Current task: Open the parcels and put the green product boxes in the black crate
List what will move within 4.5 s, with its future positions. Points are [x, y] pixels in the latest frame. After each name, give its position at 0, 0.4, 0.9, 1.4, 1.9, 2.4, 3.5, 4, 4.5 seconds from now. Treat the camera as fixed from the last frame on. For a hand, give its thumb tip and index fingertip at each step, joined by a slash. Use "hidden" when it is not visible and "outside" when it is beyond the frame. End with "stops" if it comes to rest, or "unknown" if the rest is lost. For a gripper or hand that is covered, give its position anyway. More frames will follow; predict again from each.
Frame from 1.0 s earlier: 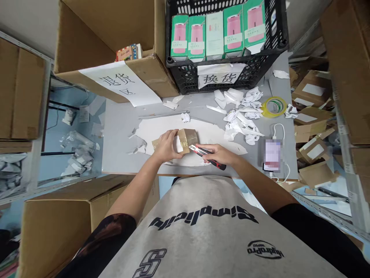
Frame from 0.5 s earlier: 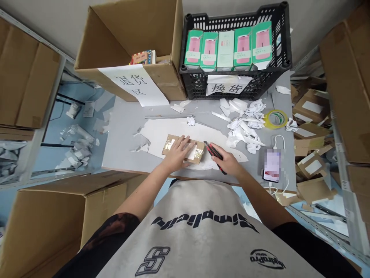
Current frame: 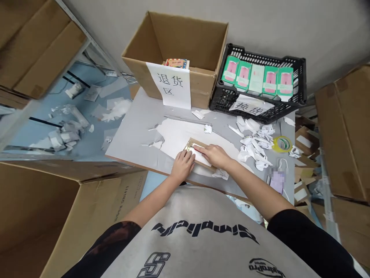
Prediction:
red and black utility knife: [202, 151] [200, 150] [202, 153] [221, 160] [241, 167] [226, 150] [219, 152] [219, 150] [215, 153]
left hand: [194, 163]/[196, 155] [191, 160]/[194, 155] [189, 162]/[195, 157] [188, 162]/[195, 157] [189, 162]/[194, 157] [202, 162]/[208, 157] [203, 161]/[209, 161] [204, 163]/[207, 164] [195, 158]/[195, 157]
right hand: [202, 154]/[194, 146] [200, 154]/[192, 147] [205, 159]/[194, 150] [224, 164]/[213, 159] [244, 174]/[229, 166] [223, 155]/[224, 146] [214, 161]/[218, 155] [213, 158]/[217, 149] [214, 159]/[213, 149]

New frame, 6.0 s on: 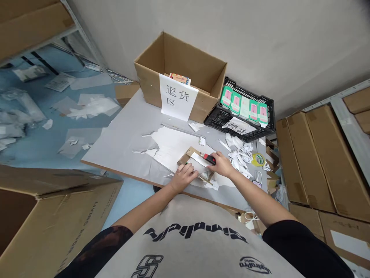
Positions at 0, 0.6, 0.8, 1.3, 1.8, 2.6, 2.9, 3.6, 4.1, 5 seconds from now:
small brown cardboard parcel: [197, 164] [198, 166] [198, 169] [199, 168] [199, 172] [193, 173] [195, 175] [198, 178] [197, 171] [202, 161]
red and black utility knife: [209, 158] [217, 162] [224, 167] [222, 183] [222, 181] [239, 166] [219, 178] [232, 165] [223, 168] [225, 170]
white foam wrapping sheet: hidden [204, 168] [204, 168] [204, 171] [205, 174] [197, 173] [197, 173] [200, 173] [198, 168] [205, 160]
left hand: [193, 174]/[197, 173] [201, 182]/[204, 174] [205, 179]/[205, 177] [208, 168]/[215, 164] [206, 167]/[212, 165] [200, 167]/[204, 164] [200, 166]/[206, 161] [202, 164]/[204, 162] [197, 153]/[196, 155] [195, 167]/[200, 147]
right hand: [208, 166]/[210, 157] [214, 169]/[214, 162] [219, 172]/[220, 167] [220, 186]/[221, 178] [220, 185]/[222, 177] [239, 169]/[240, 163] [216, 179]/[215, 174] [229, 168]/[231, 163] [223, 170]/[226, 167] [207, 175]/[208, 168]

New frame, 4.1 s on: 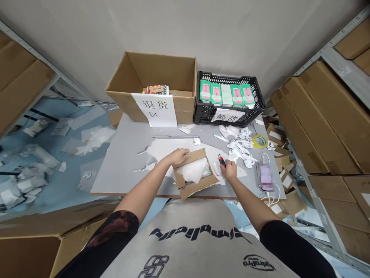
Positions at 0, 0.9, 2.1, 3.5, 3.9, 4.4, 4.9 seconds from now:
small brown cardboard parcel: [194, 173] [198, 162] [198, 162] [197, 166] [195, 168] [194, 168] [189, 164]
green and pink product box: hidden hidden hidden [195, 161] [198, 161] [198, 164] [213, 163]
white foam wrapping sheet: [193, 170] [199, 160] [195, 159] [196, 145] [197, 146] [199, 147] [200, 147]
left hand: [189, 156]/[190, 158] [192, 169]/[193, 148] [190, 169]/[188, 169] [190, 173]/[197, 155] [189, 175]/[198, 154] [190, 176]/[200, 154] [187, 174]/[199, 153]
right hand: [223, 164]/[226, 160] [206, 173]/[205, 167] [204, 164]/[201, 160] [205, 166]/[201, 158] [206, 168]/[202, 156] [207, 172]/[203, 160] [229, 174]/[226, 163]

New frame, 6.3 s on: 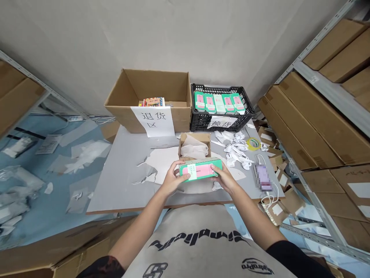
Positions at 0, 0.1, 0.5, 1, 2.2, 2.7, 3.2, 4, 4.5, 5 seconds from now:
green and pink product box: [200, 170] [202, 173] [203, 180] [210, 166] [205, 178] [189, 184] [187, 185] [177, 183] [184, 180] [178, 175]
left hand: [189, 175]/[184, 165] [188, 177]/[184, 168] [196, 183]/[202, 180] [210, 183]/[204, 171] [202, 189]/[202, 170] [187, 187]/[190, 175] [188, 191]/[184, 176] [178, 185]/[178, 175] [180, 184]/[180, 173] [175, 181]/[175, 169]
right hand: [213, 166]/[213, 159] [213, 167]/[214, 161] [209, 169]/[209, 158] [205, 176]/[213, 164] [219, 185]/[203, 175] [213, 199]/[207, 201] [198, 185]/[196, 181] [195, 199]/[195, 174] [198, 189]/[196, 176] [210, 193]/[205, 175]

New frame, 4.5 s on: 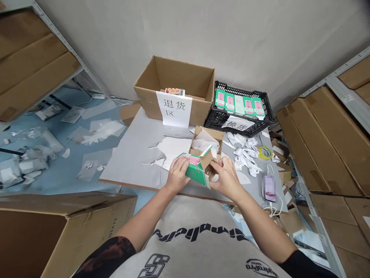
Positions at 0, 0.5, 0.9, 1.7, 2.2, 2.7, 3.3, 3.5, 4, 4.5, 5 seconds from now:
green and pink product box: [195, 168] [190, 162] [180, 156] [165, 165] stops
cream bottle with metal cap: [213, 173] [213, 170] [230, 159] [203, 168] [203, 164] [212, 165] [213, 167] [214, 171] [212, 174] [209, 173] [206, 176]
left hand: [189, 172]/[192, 161] [184, 168]/[188, 156] [173, 165]/[174, 152] [188, 162]/[188, 153] [206, 162]/[200, 160] [212, 171]/[207, 160] [215, 176]/[209, 166] [213, 174]/[209, 166] [212, 180]/[205, 170] [210, 183]/[204, 172] [206, 180]/[204, 172]
right hand: [207, 178]/[208, 167] [220, 183]/[220, 165] [248, 164]/[253, 149] [211, 155]/[211, 147] [201, 174]/[207, 159] [215, 167]/[213, 161] [213, 171]/[214, 161] [215, 173]/[216, 163] [212, 174]/[213, 165] [207, 177]/[210, 163] [207, 172]/[209, 165]

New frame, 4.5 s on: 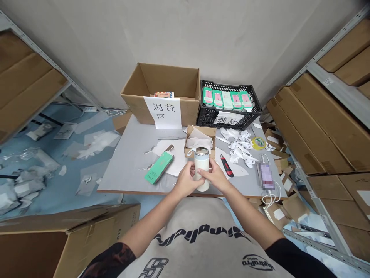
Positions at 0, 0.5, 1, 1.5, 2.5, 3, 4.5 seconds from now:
green and pink product box: [160, 168] [160, 168] [159, 164] [170, 158] [182, 168] stops
cream bottle with metal cap: [202, 168] [200, 171] [201, 165] [210, 153] [210, 160] [209, 160] [186, 170]
left hand: [205, 177]/[198, 168] [200, 175]/[198, 168] [169, 165]/[164, 151] [173, 166]/[167, 145] [184, 178]/[188, 166] [184, 179]/[185, 169] [184, 181]/[182, 166]
right hand: [200, 172]/[202, 159] [200, 167]/[202, 160] [203, 164]/[208, 153] [215, 151]/[220, 143] [213, 163]/[221, 151] [208, 164]/[218, 154] [186, 177]/[185, 167]

